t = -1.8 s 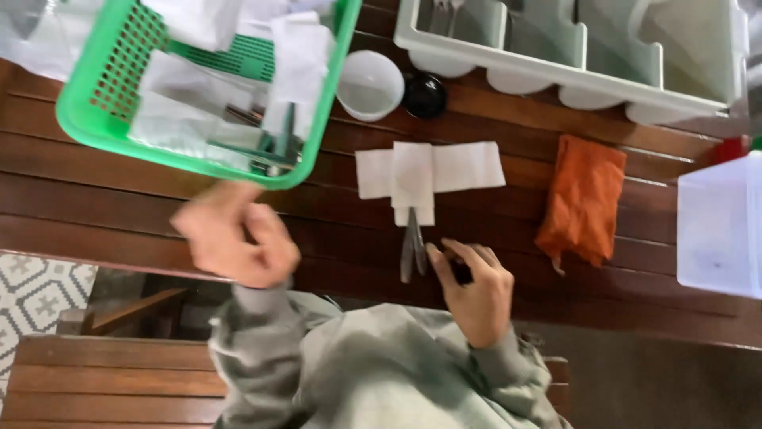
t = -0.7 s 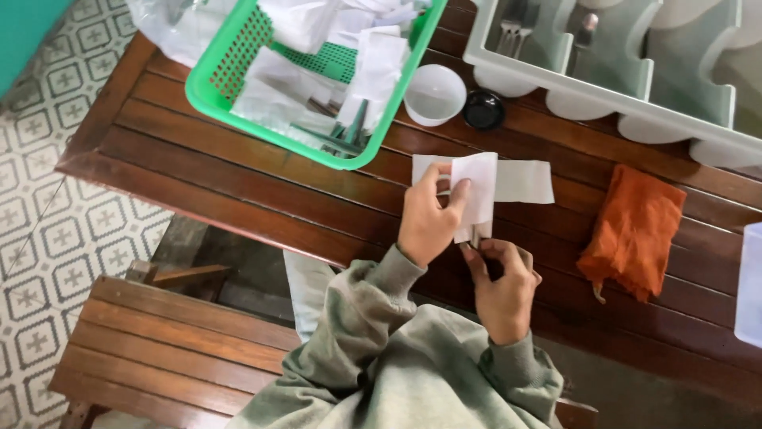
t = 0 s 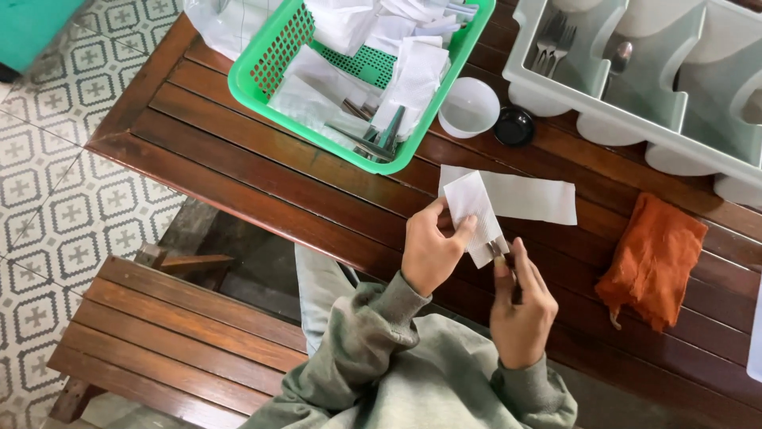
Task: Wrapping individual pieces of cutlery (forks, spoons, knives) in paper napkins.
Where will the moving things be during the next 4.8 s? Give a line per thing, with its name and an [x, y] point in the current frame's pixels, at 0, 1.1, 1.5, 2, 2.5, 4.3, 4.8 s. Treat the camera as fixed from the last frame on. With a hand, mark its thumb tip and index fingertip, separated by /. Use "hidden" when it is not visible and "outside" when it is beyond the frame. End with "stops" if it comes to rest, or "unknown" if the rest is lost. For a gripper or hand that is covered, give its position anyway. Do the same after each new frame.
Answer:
napkin-wrapped cutlery set: [475, 219] [431, 200] [389, 100] [339, 81] [343, 85] hidden [346, 84]
left hand: [473, 218]/[471, 211] [435, 203]/[433, 202] [338, 109]/[346, 104] [319, 77]/[319, 65] [321, 75]/[322, 72] outside [545, 178]/[534, 167]
right hand: [501, 265]/[518, 240] [442, 242]/[449, 223] [409, 145]/[414, 122] [349, 97]/[341, 82] [350, 110]/[339, 83] unknown

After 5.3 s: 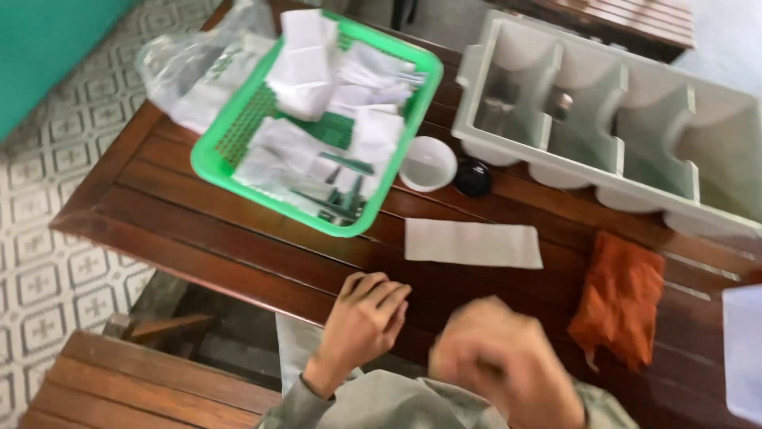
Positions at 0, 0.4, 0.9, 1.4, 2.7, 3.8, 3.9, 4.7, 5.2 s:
folded white paper napkin: [305, 48] [305, 48] [293, 49] [472, 276] [504, 238] [498, 227] [496, 226] [484, 219] [486, 221]
metal spoon: [560, 110] [560, 110] [560, 110] [560, 110] [560, 110] hidden hidden [476, 353] [461, 357]
left hand: [405, 302]/[411, 290] [352, 288]/[356, 274] [353, 283]/[358, 272] [413, 257]/[463, 250] [496, 188]/[518, 188] [493, 178]/[515, 179] [490, 176]/[512, 178] [464, 162]/[493, 162] [466, 166]/[495, 165]
right hand: [443, 354]/[443, 368] [334, 104]/[322, 74] [353, 80]/[327, 69] [517, 322]/[511, 308] [562, 96]/[576, 100] [557, 99]/[578, 98] [563, 103]/[572, 102] [526, 293]/[511, 304] [462, 380]/[445, 373]

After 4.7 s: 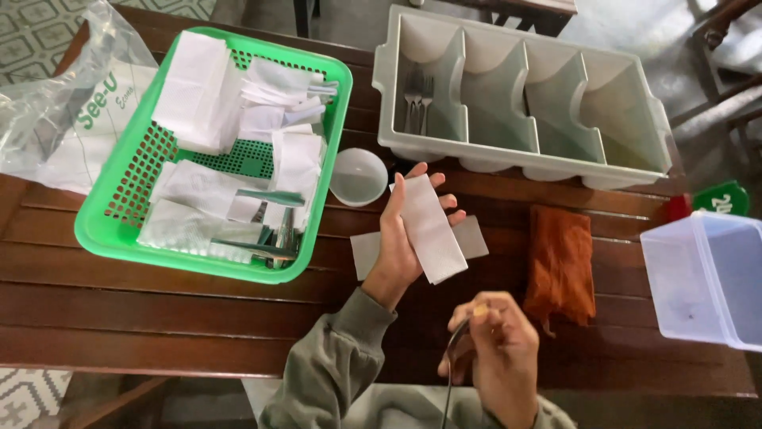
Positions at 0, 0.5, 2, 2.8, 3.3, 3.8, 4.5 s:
folded white paper napkin: [430, 229] [432, 230] [432, 233] [423, 227] [431, 240] [443, 246] [433, 236]
metal spoon: [450, 369] [437, 374] [447, 246] [440, 258] [442, 271] [451, 276] [445, 267]
metal fork: hidden hidden hidden hidden [407, 95] [414, 101] [483, 2]
left hand: [398, 174]/[426, 165] [400, 178]/[429, 169] [422, 189]/[432, 170] [386, 176]/[412, 167] [397, 184]/[419, 182] [419, 192]/[433, 194] [407, 187]/[423, 183]
right hand: [485, 301]/[473, 312] [443, 404]/[425, 398] [452, 251]/[450, 244] [457, 301]/[468, 275] [464, 87]/[475, 96] [408, 88]/[414, 72] outside

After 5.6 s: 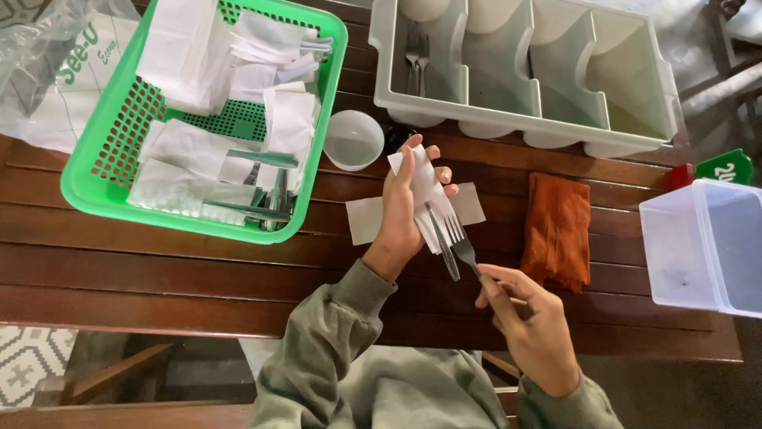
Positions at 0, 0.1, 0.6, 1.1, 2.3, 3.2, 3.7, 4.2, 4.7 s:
folded white paper napkin: [427, 199] [432, 198] [438, 203] [442, 206] [435, 197] [450, 215] [440, 235] [311, 216] [212, 128]
metal spoon: [439, 236] [444, 239] [451, 253] [451, 241] [445, 226] [456, 249] [445, 274] [348, 251] [261, 157]
metal fork: [472, 265] [466, 265] [458, 247] [460, 227] [447, 227] [457, 252] [444, 279] [355, 252] [274, 160]
left hand: [408, 146]/[422, 139] [412, 147]/[427, 140] [425, 152]/[439, 143] [441, 163]/[442, 146] [422, 151]/[423, 137] [446, 172]/[450, 154] [441, 195]/[449, 173] [257, 194]/[265, 166] [121, 106]/[138, 100]
right hand: [488, 288]/[475, 271] [481, 285]/[470, 269] [471, 270]/[465, 249] [472, 242]/[462, 219] [457, 268]/[459, 253] [465, 259]/[463, 252] [450, 280]/[445, 277] [360, 262]/[346, 220] [276, 168]/[252, 117]

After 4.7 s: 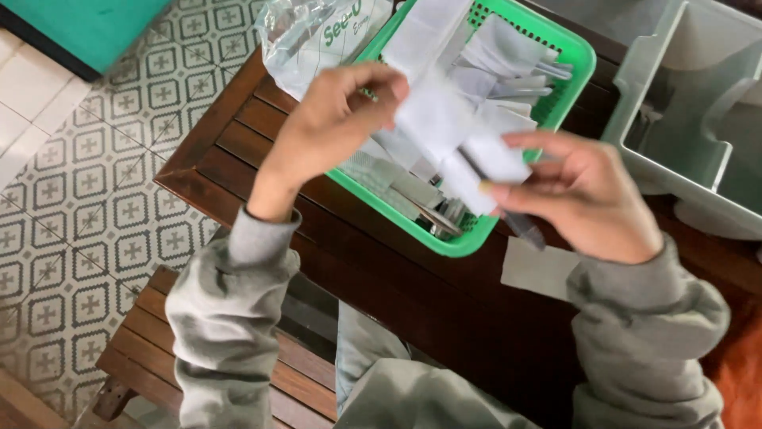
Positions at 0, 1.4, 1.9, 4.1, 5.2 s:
folded white paper napkin: [458, 143] [394, 169] [397, 176] [384, 170] [384, 170]
metal spoon: [491, 186] hidden [416, 194] stops
metal fork: [494, 189] hidden [419, 196] [416, 201] [416, 201]
folded white paper napkin: [426, 30] [426, 30] [426, 30] [618, 242] [617, 315]
left hand: [401, 102]/[410, 98] [363, 156]/[359, 138] [370, 166]/[378, 159] outside [665, 300]/[674, 289]
right hand: [498, 201]/[492, 142] [429, 201]/[421, 161] [431, 210]/[423, 183] [691, 232]/[691, 224] [733, 140]/[733, 137]

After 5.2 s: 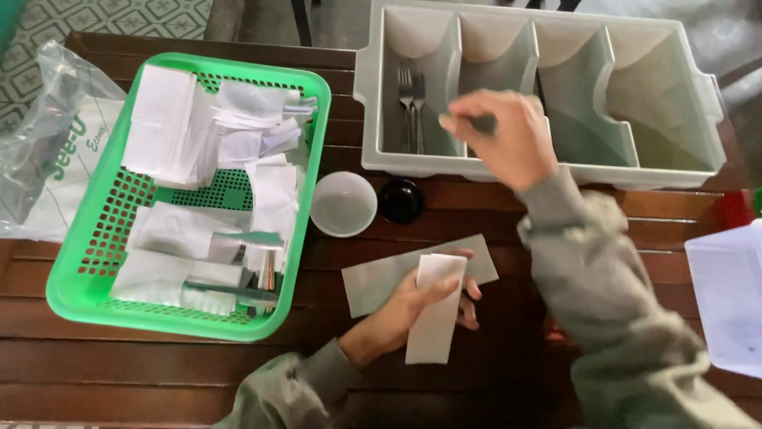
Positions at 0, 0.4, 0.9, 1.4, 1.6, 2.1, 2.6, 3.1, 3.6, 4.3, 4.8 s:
folded white paper napkin: [436, 309] [426, 309] [415, 302] [418, 298] [421, 299] [411, 295] [406, 286] [365, 250] [368, 254] [365, 250] [363, 249]
metal fork: [407, 105] [409, 109] [409, 94] [523, 231] [445, 282] [436, 271] [507, 217] [438, 293] [426, 284] [402, 268] [398, 273]
left hand: [457, 279]/[474, 257] [454, 292]/[473, 264] [447, 283]/[464, 252] [441, 264]/[457, 251] [440, 250]/[461, 263] [446, 268]/[449, 271] [431, 253]/[439, 250] [349, 221]/[349, 187] [359, 231]/[351, 199] [356, 224]/[336, 194] [347, 221]/[331, 189]
right hand: [443, 119]/[449, 113] [396, 98]/[398, 68] [407, 38]/[407, 38] [632, 153]/[664, 174] [495, 223]/[519, 215] [448, 238]/[454, 232] [520, 210]/[503, 221] [442, 298]/[431, 275] [419, 288]/[410, 266] [427, 287]/[421, 285] [421, 285]/[420, 302]

